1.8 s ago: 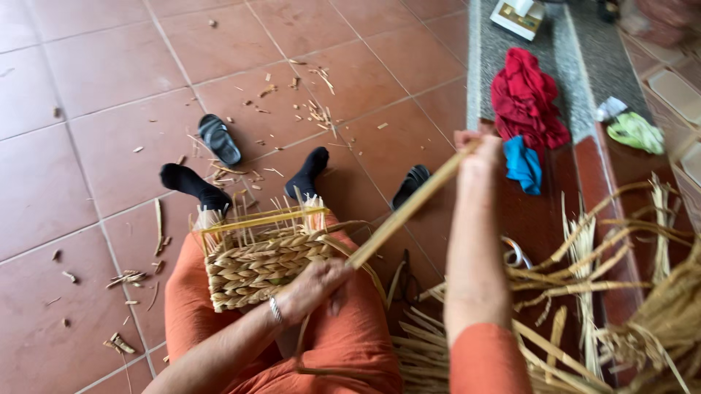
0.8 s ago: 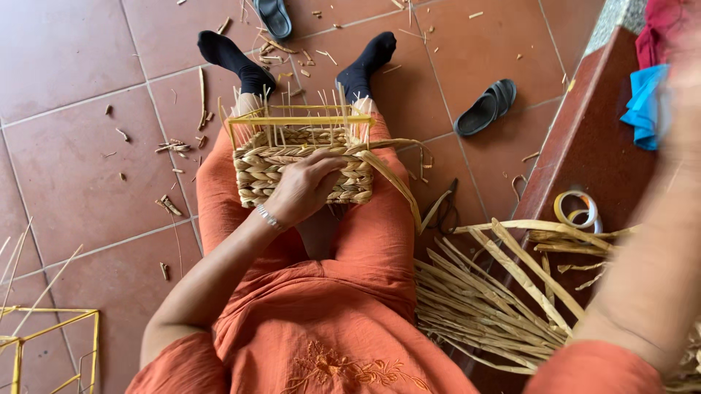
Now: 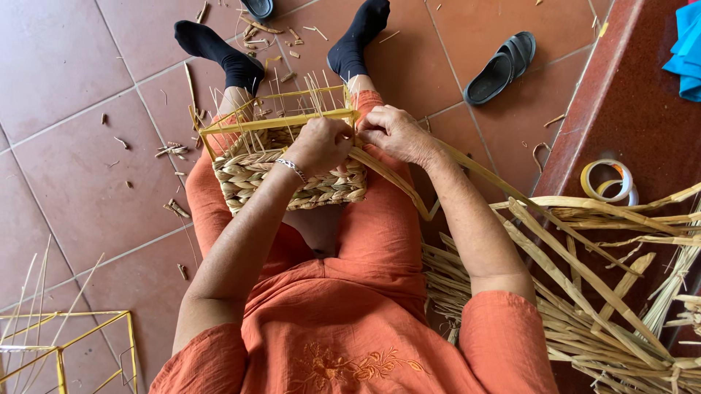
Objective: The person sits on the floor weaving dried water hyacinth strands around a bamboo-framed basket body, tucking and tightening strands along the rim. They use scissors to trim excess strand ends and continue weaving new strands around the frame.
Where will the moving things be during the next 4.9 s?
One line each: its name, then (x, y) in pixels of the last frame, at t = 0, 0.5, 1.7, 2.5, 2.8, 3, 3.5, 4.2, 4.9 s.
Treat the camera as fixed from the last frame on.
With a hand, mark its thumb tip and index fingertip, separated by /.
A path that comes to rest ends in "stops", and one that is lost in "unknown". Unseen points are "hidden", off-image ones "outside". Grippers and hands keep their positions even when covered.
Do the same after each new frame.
woven basket with yellow frame: (285, 156) (284, 157) (222, 140) (322, 149) (312, 145) (321, 142) stops
long dried water hyacinth strand: (495, 181) (489, 172) (382, 155) (375, 213) (365, 214) (377, 217) (360, 229) (350, 240) (354, 239)
left hand: (344, 134)/(348, 143) (350, 133)/(353, 144) (138, 125)/(138, 132) (228, 167)/(230, 165) (234, 155)/(216, 144) (250, 150)/(253, 143) (261, 160)/(262, 148) (253, 155)/(243, 152) (264, 174)/(274, 153)
right hand: (358, 133)/(359, 128) (380, 168)/(380, 164) (313, 117)/(315, 122) (420, 147)/(421, 148) (439, 123)/(452, 108) (356, 142)/(349, 131) (272, 146)/(277, 142) (277, 154)/(298, 148) (299, 158)/(307, 160)

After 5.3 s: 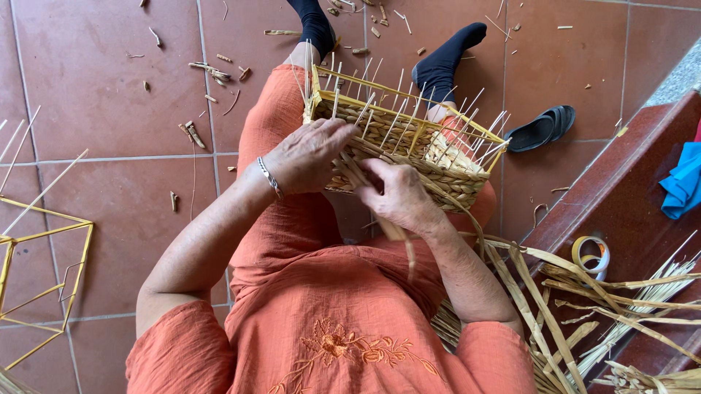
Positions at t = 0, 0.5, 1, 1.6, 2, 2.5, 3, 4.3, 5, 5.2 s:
long dried water hyacinth strand: (392, 230) (436, 194) (450, 144) (460, 158) (459, 173) hidden hidden hidden hidden hidden
left hand: (334, 166)/(356, 130) (351, 131)/(342, 115) (347, 122)/(337, 113) (353, 132)/(355, 124) (348, 145)/(351, 135) (347, 128)/(345, 115) (346, 134)/(348, 131) (356, 153)/(352, 147) (352, 171)/(353, 156) (358, 150)/(367, 123)
right hand: (361, 189)/(358, 170) (341, 198)/(342, 185) (361, 124)/(364, 145) (359, 148)/(355, 138) (367, 136)/(384, 130) (393, 177)/(400, 173) (462, 172)/(471, 170) (371, 185)/(376, 175) (373, 141)/(385, 142) (398, 136)/(407, 137)

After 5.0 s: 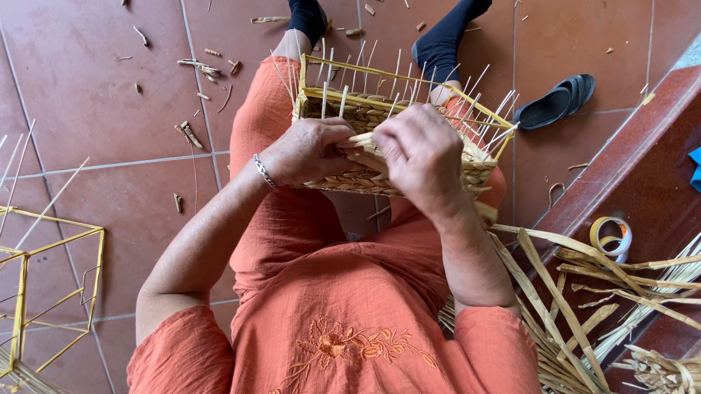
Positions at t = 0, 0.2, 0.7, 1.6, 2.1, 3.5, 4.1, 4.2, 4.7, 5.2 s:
woven basket with yellow frame: (394, 134) (394, 131) (396, 134) (393, 130) (396, 132) (396, 137) (390, 128) (388, 126) (384, 109) (380, 111)
left hand: (350, 165)/(351, 149) (356, 142)/(364, 113) (350, 136)/(346, 131) (355, 123)/(354, 115) (363, 121)/(361, 100) (370, 140)/(365, 129) (367, 134)/(368, 117) (378, 135)/(383, 125) (385, 110)/(396, 89) (405, 82)/(391, 86)
right hand: (369, 134)/(382, 134) (397, 125)/(407, 126) (372, 145)/(392, 146) (387, 176)/(396, 166) (405, 134)/(425, 137) (392, 143)/(414, 141) (402, 182)/(416, 160) (404, 175)/(412, 156) (433, 108)/(438, 97) (427, 76)/(429, 71)

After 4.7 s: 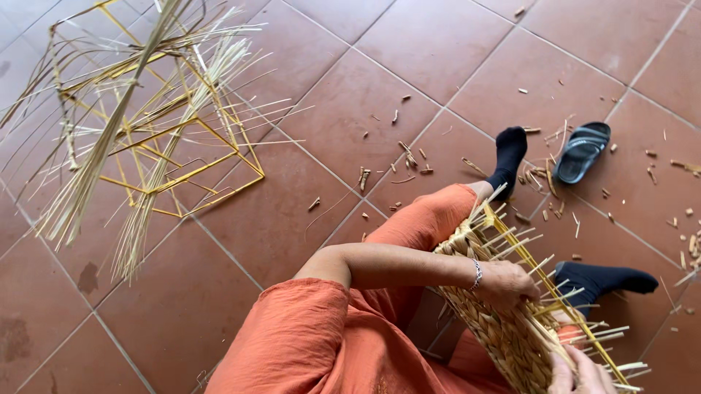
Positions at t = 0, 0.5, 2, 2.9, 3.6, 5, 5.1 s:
woven basket with yellow frame: (520, 312) (517, 311) (504, 333) (503, 332) (497, 326) (498, 315) (500, 317)
left hand: (521, 314)/(543, 309) (559, 313)/(543, 305) (500, 319)/(512, 311) (505, 334)/(513, 330) (480, 328)/(501, 314) (446, 235)/(434, 238) (446, 236)/(434, 238)
right hand: (558, 351)/(569, 347) (578, 325)/(582, 324) (512, 358)/(526, 372) outside (525, 335)/(521, 327) (539, 385)/(524, 377) outside

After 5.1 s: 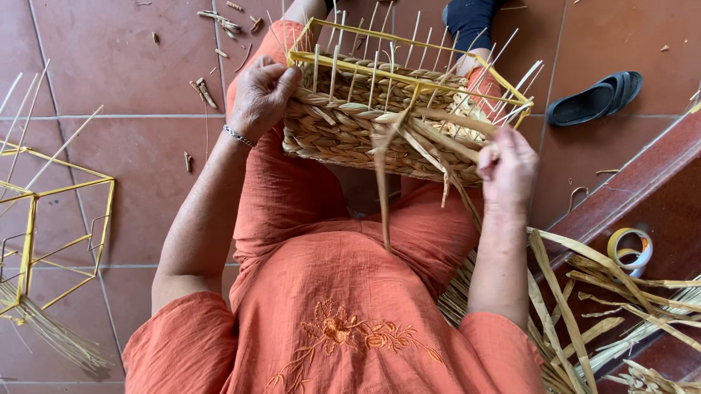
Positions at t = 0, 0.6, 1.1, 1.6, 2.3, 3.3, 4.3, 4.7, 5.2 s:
woven basket with yellow frame: (400, 109) (396, 117) (401, 107) (341, 120) (408, 96) (413, 90) (409, 86) (405, 82) (403, 83)
dark metal scissors: hidden hidden hidden (500, 204) (535, 214) (383, 145) stops
left hand: (297, 73)/(291, 85) (289, 75)/(289, 90) (290, 35)/(293, 50) (203, 69)/(202, 94) (290, 95)/(282, 80) (330, 102)/(330, 89) (329, 97)/(328, 75) (299, 84)/(286, 59) (332, 88)/(303, 59)
right hand: (502, 131)/(486, 135) (535, 150)/(517, 159) (547, 146)/(533, 158) (494, 194)/(503, 193) (544, 195)/(541, 196) (384, 164)/(389, 127) (380, 165)/(387, 133) (380, 156)/(387, 126) (382, 161)/(387, 128)

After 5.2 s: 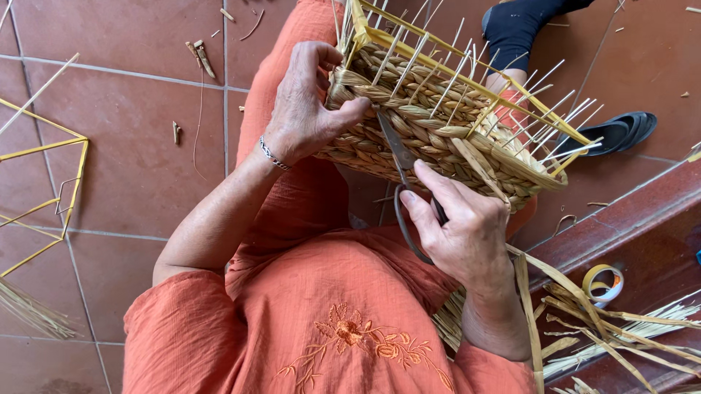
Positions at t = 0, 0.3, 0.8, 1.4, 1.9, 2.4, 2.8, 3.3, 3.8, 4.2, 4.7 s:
woven basket with yellow frame: (444, 115) (444, 115) (439, 117) (450, 128) (449, 128) (444, 118) stops
dark metal scissors: (407, 177) (400, 165) (476, 224) (415, 214) (403, 189) (412, 184) (405, 171) (418, 176) (398, 169) (414, 181) (413, 179)
left hand: (363, 100)/(336, 60) (364, 100)/(340, 60) (356, 91)/(340, 52) (366, 128)/(362, 118) (327, 103)/(330, 86) (332, 113)/(331, 83) (337, 114)/(337, 85) (357, 121)/(330, 75) (359, 126)/(337, 57) stops
right hand: (408, 196)/(420, 164) (398, 179)/(411, 149) (473, 236)/(487, 207) (403, 235)/(428, 197) (397, 208)/(415, 175) (409, 207)/(422, 173) (401, 184)/(429, 175) (418, 194)/(426, 165) (390, 190)/(412, 160) (409, 197)/(420, 170) (412, 192)/(422, 167)

